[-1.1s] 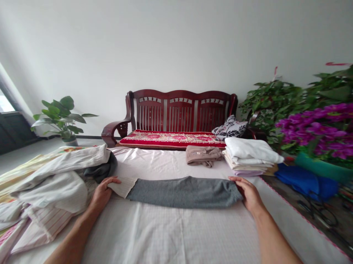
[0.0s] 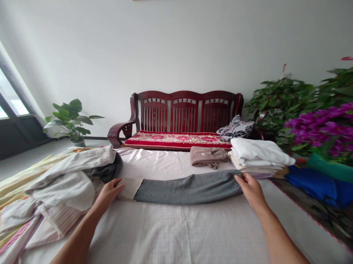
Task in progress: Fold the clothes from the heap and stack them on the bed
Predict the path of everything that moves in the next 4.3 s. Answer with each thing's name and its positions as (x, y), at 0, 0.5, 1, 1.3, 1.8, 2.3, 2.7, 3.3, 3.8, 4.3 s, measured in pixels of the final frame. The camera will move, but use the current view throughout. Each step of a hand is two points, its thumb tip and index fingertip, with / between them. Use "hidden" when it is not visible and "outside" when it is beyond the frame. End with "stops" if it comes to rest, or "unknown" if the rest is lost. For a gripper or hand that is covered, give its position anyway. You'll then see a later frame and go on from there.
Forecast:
grey leggings with beige cuffs: (181, 190) (182, 189) (182, 189) (182, 189) (184, 187) (182, 187) (185, 187) (200, 183) stops
left hand: (126, 182)/(124, 180) (128, 178)/(124, 184) (128, 186)/(123, 189) (132, 188)/(127, 190) (137, 178)/(132, 184) (135, 178)/(133, 182) (149, 168)/(149, 169) (180, 179)/(180, 178) (162, 178)/(159, 174) (162, 174)/(161, 175)
right hand: (236, 176)/(235, 175) (237, 180)/(241, 184) (235, 179)/(240, 184) (233, 179)/(236, 179) (235, 177)/(238, 172) (189, 194)/(186, 182) (197, 187)/(193, 182) (198, 187)/(193, 182) (230, 179)/(234, 173) (232, 176)/(237, 172)

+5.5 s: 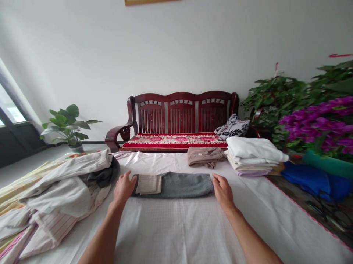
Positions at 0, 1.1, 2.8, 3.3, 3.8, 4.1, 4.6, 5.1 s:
grey leggings with beige cuffs: (174, 185) (187, 186) (186, 184) (199, 154) (203, 152) (204, 153) stops
off-white ribbed leggings: (67, 170) (67, 170) (67, 170) (67, 170) (67, 170) (67, 170) (67, 170) (80, 168)
right hand: (215, 178)/(211, 174) (217, 180)/(211, 176) (205, 182)/(206, 175) (216, 148)/(219, 142) (207, 157)/(207, 150) (207, 162)/(208, 155) (208, 185)/(205, 178) (207, 184)/(204, 179)

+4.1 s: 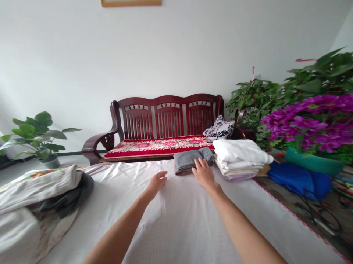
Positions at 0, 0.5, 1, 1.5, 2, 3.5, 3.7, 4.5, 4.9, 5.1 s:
off-white ribbed leggings: (34, 189) (34, 189) (36, 191) (39, 193) (130, 209) (159, 201) (161, 200) (165, 198) (158, 202) (156, 210)
left hand: (167, 179)/(168, 173) (81, 200)/(89, 188) unknown
right hand: (194, 169)/(195, 161) (195, 195)/(193, 188) (194, 195)/(191, 189) (194, 195)/(192, 188) (186, 198)/(184, 192) (212, 190)/(205, 184) (225, 185)/(220, 177) (224, 194)/(218, 180) (223, 181)/(221, 180) (221, 178)/(218, 177)

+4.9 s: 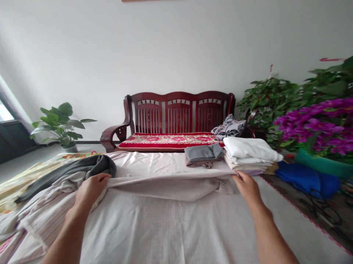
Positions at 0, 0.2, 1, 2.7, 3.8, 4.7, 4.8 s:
off-white ribbed leggings: (174, 186) (171, 192) (182, 186) (177, 183) (175, 182) (175, 187) (175, 191)
left hand: (110, 176)/(111, 176) (122, 184)/(125, 180) (144, 198)/(146, 193) (140, 192)/(141, 183) (143, 172)/(143, 169) (108, 190)/(112, 188) (106, 194)/(112, 193)
right hand: (233, 174)/(230, 173) (231, 171)/(228, 170) (221, 159)/(224, 162) (233, 176)/(234, 176) (212, 160)/(215, 157) (232, 179)/(231, 174) (233, 181)/(230, 176)

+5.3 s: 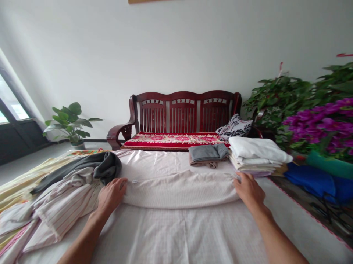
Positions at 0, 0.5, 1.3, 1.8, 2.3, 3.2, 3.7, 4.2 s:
off-white ribbed leggings: (179, 191) (178, 192) (176, 188) (175, 188) (177, 187) (194, 186) (191, 185) (179, 184)
right hand: (237, 178)/(237, 173) (192, 171)/(191, 169) (208, 178)/(207, 170) (220, 183)/(218, 175) (226, 180)/(223, 175) (234, 179)/(239, 176) (227, 175)/(233, 167) (223, 177)/(221, 173)

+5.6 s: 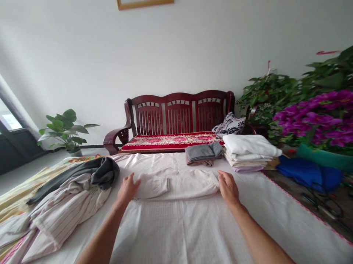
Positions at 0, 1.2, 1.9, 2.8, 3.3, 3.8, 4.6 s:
off-white ribbed leggings: (175, 185) (199, 184) (191, 183) (202, 148) (201, 149) stops
dark charcoal garment: (89, 169) (89, 169) (89, 169) (89, 169) (89, 169) (89, 169) (98, 169)
left hand: (140, 179)/(135, 174) (194, 176)/(194, 168) (177, 182)/(173, 180) (194, 152)/(192, 149) (177, 172)/(178, 166) (121, 184)/(127, 176) (122, 170)/(123, 166)
right hand: (220, 175)/(217, 171) (216, 176)/(211, 171) (207, 182)/(214, 172) (210, 145)/(209, 138) (203, 156)/(204, 151) (201, 184)/(198, 180) (201, 184)/(198, 180)

